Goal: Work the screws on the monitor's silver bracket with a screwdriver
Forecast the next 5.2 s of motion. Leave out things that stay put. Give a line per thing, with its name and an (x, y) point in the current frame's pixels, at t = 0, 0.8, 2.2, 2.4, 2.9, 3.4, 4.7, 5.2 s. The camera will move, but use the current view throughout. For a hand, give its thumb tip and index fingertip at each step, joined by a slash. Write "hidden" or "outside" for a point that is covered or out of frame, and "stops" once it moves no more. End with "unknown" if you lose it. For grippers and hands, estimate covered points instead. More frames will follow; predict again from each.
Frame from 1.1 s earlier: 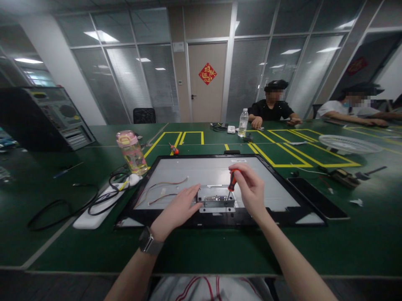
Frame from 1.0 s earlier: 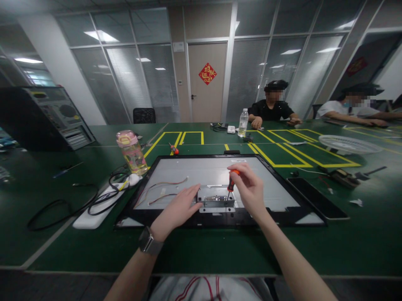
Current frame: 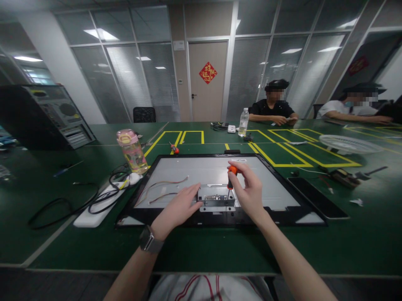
right hand: (231, 174)/(228, 165) (231, 173)/(229, 167) (242, 169)/(235, 162) (233, 173)/(230, 170) stops

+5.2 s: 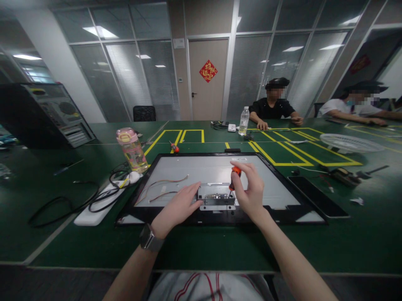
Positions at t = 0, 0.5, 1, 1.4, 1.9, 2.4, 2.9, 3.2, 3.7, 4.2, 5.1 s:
right hand: (235, 174)/(230, 164) (232, 172)/(230, 167) (232, 171)/(230, 168) (244, 171)/(235, 168) (243, 170)/(235, 166) (240, 169)/(232, 164) (241, 169)/(233, 164) (235, 171)/(230, 170) (230, 173)/(228, 170) (233, 173)/(229, 166) (242, 170)/(235, 163)

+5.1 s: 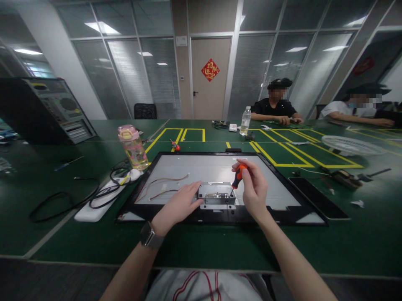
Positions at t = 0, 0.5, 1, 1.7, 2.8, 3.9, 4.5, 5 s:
right hand: (244, 170)/(237, 163) (244, 170)/(238, 162) (242, 170)/(237, 163) (240, 173)/(234, 170) (237, 174)/(233, 169) (236, 173)/(233, 169) (242, 173)/(235, 164) (241, 174)/(233, 166)

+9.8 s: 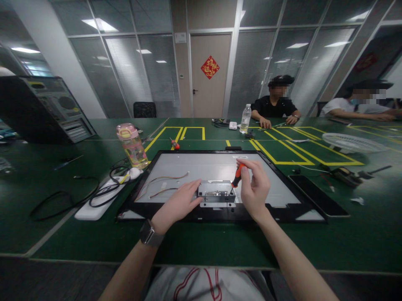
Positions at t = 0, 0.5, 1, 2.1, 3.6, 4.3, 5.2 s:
right hand: (245, 168)/(237, 162) (239, 169)/(235, 166) (241, 169)/(233, 163) (245, 170)/(236, 166) (234, 170)/(235, 166) (239, 172)/(235, 168) (243, 170)/(235, 161)

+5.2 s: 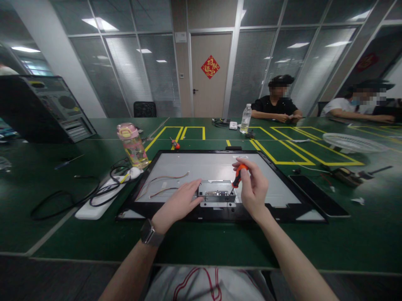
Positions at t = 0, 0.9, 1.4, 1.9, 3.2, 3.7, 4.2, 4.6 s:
orange and black screwdriver: (237, 179) (230, 178) (224, 179) (222, 180) (215, 177) stops
right hand: (244, 170)/(236, 161) (236, 167)/(242, 162) (230, 169)/(234, 165) (225, 172)/(229, 167) (219, 166)/(213, 158) (219, 167)/(213, 162) (219, 169)/(214, 167) (219, 169)/(216, 168)

